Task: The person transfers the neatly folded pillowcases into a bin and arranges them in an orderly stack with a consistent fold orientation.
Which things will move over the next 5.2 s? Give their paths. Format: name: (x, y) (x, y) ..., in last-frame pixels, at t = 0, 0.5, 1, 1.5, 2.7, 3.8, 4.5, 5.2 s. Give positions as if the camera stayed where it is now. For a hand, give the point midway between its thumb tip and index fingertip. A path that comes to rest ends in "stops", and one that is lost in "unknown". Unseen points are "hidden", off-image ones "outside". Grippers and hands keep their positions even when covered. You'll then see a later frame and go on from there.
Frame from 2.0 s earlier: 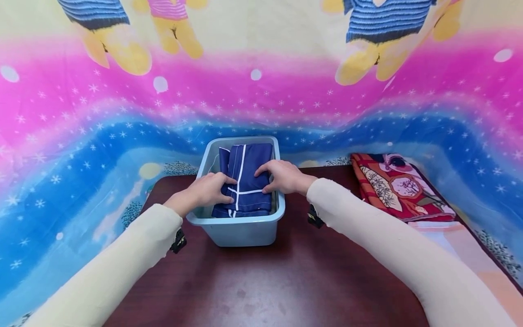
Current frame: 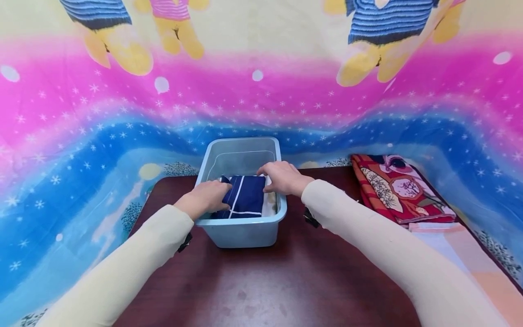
left hand: (233, 198) (239, 196) (248, 198) (259, 192) (293, 189) (327, 208) (349, 230) (334, 251)
right hand: (261, 183) (260, 182) (264, 179) (279, 181) (309, 178) (338, 182) (358, 188) (377, 192)

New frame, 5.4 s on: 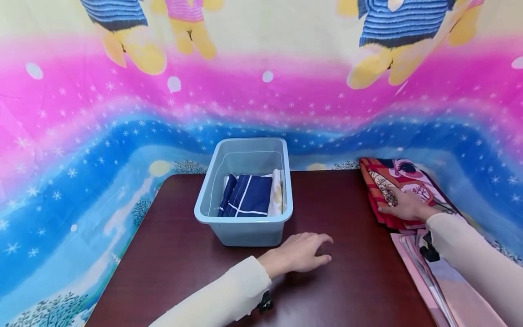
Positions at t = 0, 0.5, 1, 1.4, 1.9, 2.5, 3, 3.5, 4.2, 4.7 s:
red and pink patterned pillowcase: (409, 192) (409, 192) (409, 192) (410, 193) (403, 192) (381, 192) (363, 195) (353, 197) (335, 205) (335, 207)
left hand: (336, 252) (326, 244) (327, 240) (327, 241) (325, 238) (328, 242) (329, 244) (327, 243) (322, 232) (320, 228)
right hand: (388, 198) (386, 205) (384, 207) (386, 206) (384, 203) (362, 202) (343, 204) (333, 207) (312, 211) (324, 202)

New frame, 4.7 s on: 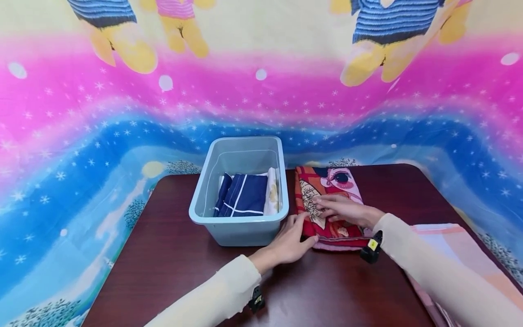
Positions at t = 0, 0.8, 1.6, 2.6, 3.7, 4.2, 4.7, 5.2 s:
red and pink patterned pillowcase: (331, 205) (333, 205) (335, 220) (338, 228) (338, 232) stops
left hand: (317, 226) (316, 210) (317, 220) (325, 228) (327, 240) stops
right hand: (320, 200) (355, 193) (351, 210) (354, 220) (351, 227) stops

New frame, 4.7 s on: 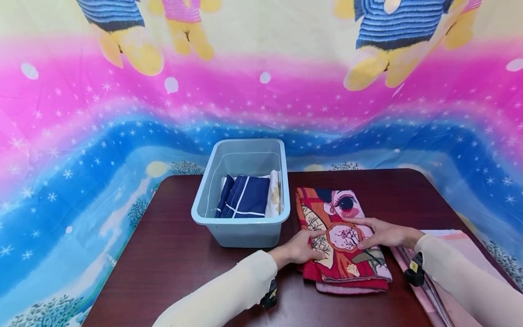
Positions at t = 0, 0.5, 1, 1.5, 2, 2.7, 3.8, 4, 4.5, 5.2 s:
red and pink patterned pillowcase: (341, 237) (341, 237) (346, 234) (350, 226) (359, 212) (360, 184) (325, 164) (315, 161) (290, 161) (266, 161)
left hand: (330, 245) (327, 245) (331, 241) (335, 234) (343, 220) (342, 191) (305, 169) (294, 166) (269, 164) (247, 164)
right hand: (353, 232) (355, 231) (361, 227) (367, 219) (379, 205) (385, 173) (348, 151) (336, 150) (311, 149) (287, 151)

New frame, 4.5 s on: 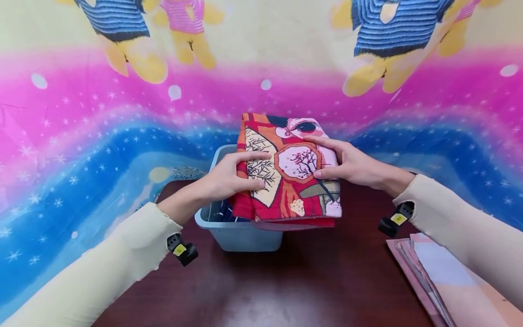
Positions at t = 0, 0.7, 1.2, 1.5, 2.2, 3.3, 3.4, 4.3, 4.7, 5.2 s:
red and pink patterned pillowcase: (291, 164) (268, 165) (257, 166) (250, 167) (250, 174) (247, 181) (247, 182) (246, 186) stops
left hand: (270, 168) (249, 168) (240, 170) (235, 171) (236, 178) (236, 188) (236, 188) (237, 194) stops
right hand: (311, 153) (288, 155) (276, 157) (268, 159) (266, 167) (262, 175) (262, 176) (259, 184) stops

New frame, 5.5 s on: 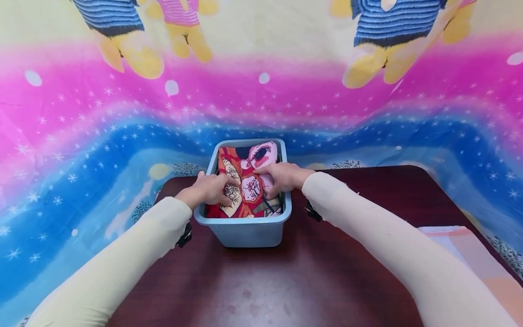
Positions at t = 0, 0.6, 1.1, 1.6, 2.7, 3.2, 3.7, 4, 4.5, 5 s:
red and pink patterned pillowcase: (246, 186) (246, 189) (247, 194) (248, 199) (251, 196) stops
left hand: (239, 195) (240, 197) (239, 196) (237, 192) (283, 186) (306, 189) (327, 202) (337, 211) (349, 232) (354, 248)
right hand: (261, 184) (260, 184) (266, 191) (263, 183) (301, 180) (320, 185) (342, 188) (352, 195) (370, 202) (390, 215)

